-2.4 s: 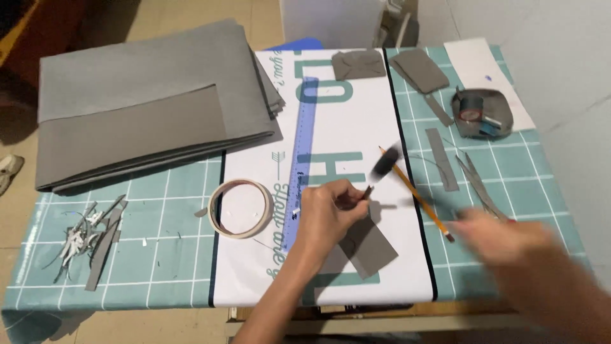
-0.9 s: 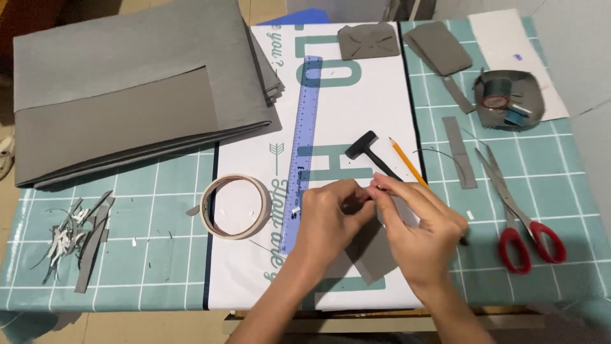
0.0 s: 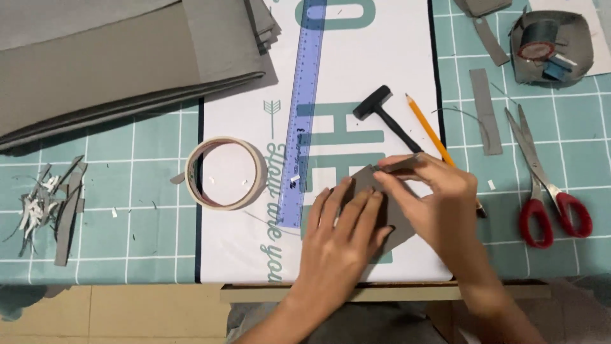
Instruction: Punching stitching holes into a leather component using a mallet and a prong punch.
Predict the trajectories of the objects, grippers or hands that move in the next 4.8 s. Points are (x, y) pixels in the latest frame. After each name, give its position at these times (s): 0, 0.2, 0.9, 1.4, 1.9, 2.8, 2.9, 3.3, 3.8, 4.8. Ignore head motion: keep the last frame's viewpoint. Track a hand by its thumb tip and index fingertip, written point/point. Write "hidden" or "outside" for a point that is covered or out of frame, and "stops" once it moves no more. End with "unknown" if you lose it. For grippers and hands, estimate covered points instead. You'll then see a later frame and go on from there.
metal prong punch: (399, 165) (400, 160) (452, 148) (453, 148) (443, 174) (438, 187) (438, 187) (437, 186) (439, 186) (432, 176)
grey rectangular leather card pocket: (376, 207) (374, 207) (373, 206) (359, 178) (347, 178) (349, 179) (350, 179) (349, 180) stops
left hand: (389, 221)/(375, 194) (392, 227)/(376, 197) (398, 236)/(376, 199) (360, 207)/(371, 199) (360, 203)/(377, 190) (357, 206)/(375, 191) (357, 206)/(375, 191) (366, 215)/(374, 196) (377, 238)/(384, 212) (383, 234)/(385, 215)
right hand: (379, 170)/(384, 167) (379, 169)/(385, 166) (423, 155)/(426, 151) (421, 159)/(436, 148) (417, 173)/(425, 175) (411, 182)/(411, 198) (412, 182)/(410, 197) (411, 184)/(438, 181) (412, 181)/(419, 195) (408, 177)/(420, 177)

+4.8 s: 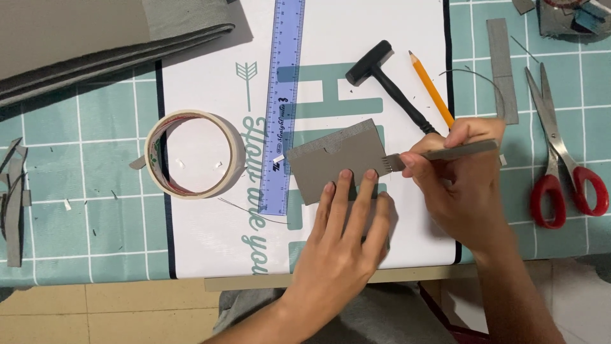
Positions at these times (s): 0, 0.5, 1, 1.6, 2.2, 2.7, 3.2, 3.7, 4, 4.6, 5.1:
right hand: (410, 156)/(424, 156) (407, 156)/(409, 168) (406, 158)/(406, 173) (408, 159)/(409, 169) (409, 158)/(409, 170) (410, 156)/(424, 161) (410, 157)/(425, 162) (409, 160)/(429, 161) (409, 159)/(422, 162) stops

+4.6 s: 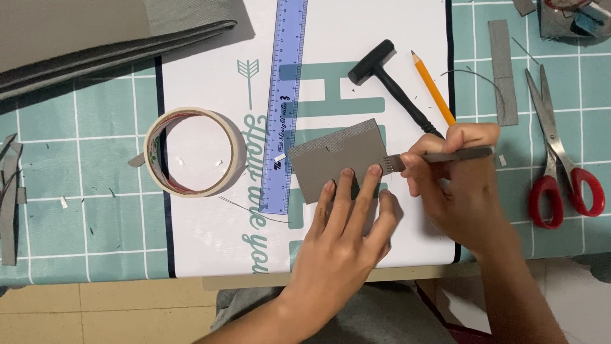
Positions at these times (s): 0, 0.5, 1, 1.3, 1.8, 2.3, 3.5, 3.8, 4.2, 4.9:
metal prong punch: (438, 158) (434, 158) (438, 160) (436, 161) (415, 163) (433, 149) (431, 171) stops
grey rectangular leather card pocket: (339, 161) (339, 161) (339, 160) (339, 161) (341, 162) (338, 139) (327, 156) stops
left hand: (379, 220)/(384, 201) (380, 219)/(385, 201) (382, 217)/(385, 199) (381, 216)/(385, 200) (382, 221)/(387, 194) (347, 189)/(356, 175) (347, 209)/(363, 178) stops
right hand: (413, 157)/(427, 167) (410, 156)/(423, 165) (411, 156)/(411, 168) (410, 155)/(410, 167) (389, 164)/(400, 162) (399, 165)/(405, 157) (405, 172)/(400, 166) stops

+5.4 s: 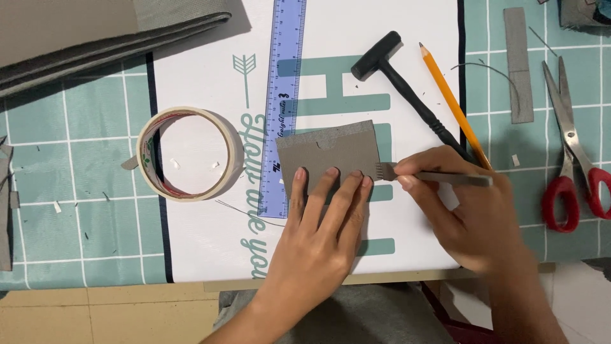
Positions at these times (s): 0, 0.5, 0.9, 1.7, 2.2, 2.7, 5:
black mallet: (411, 97) (411, 97) (411, 97) (414, 102) (539, 150) (583, 191) (452, 187)
metal prong punch: (434, 177) (430, 166) (418, 171) (417, 178) (400, 170) (401, 172) (379, 183)
left hand: (353, 213)/(367, 182) (350, 215)/(366, 182) (356, 216)/(366, 184) (411, 180)/(416, 171) (401, 179)/(401, 167) (400, 179)/(408, 165) (394, 181)/(401, 162)
right hand: (406, 178)/(402, 173) (404, 176)/(401, 174) (395, 174)/(396, 180) (426, 135)/(452, 105) (543, 200)/(546, 159) (595, 247)/(584, 221) (502, 237)/(507, 227)

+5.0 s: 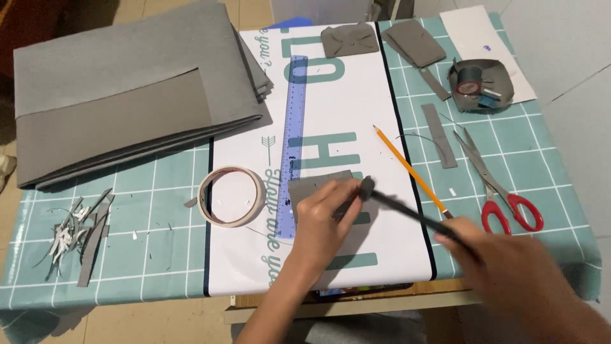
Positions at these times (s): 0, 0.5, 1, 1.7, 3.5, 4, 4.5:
black mallet: (415, 216) (430, 200) (434, 198) (423, 198) (489, 181) (450, 205) (423, 197)
metal prong punch: (351, 198) (357, 192) stops
right hand: (451, 243)/(457, 240) (465, 238)/(472, 239) (490, 232)/(498, 245) (468, 234)/(477, 243) (520, 229)/(528, 233) (506, 261)/(505, 250) (472, 240)/(481, 237)

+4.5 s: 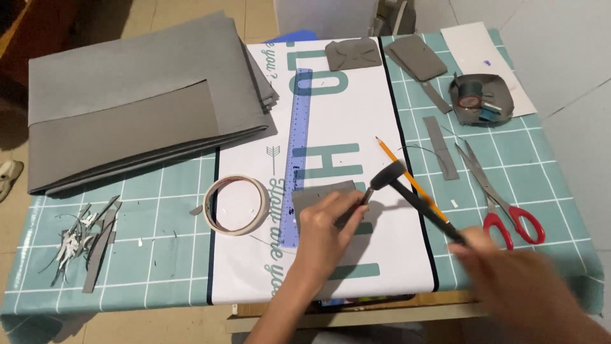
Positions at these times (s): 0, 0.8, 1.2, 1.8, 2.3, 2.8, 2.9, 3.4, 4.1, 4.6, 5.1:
black mallet: (425, 210) (430, 213) (391, 171) (382, 170) stops
metal prong punch: (361, 201) (363, 202) (363, 203) (369, 200) (391, 201) (396, 205) (406, 204) (396, 197) (398, 203) stops
left hand: (364, 208)/(364, 193) (365, 208)/(365, 195) (367, 208)/(365, 196) (366, 208)/(366, 197) (345, 224)/(352, 210) stops
right hand: (474, 255)/(483, 253) (503, 242)/(497, 254) (405, 188)/(414, 177) (372, 192)/(370, 196) (372, 203)/(375, 207) (374, 203)/(378, 219) (381, 202)/(391, 210) (370, 196)/(373, 213) (372, 201)/(376, 208) stops

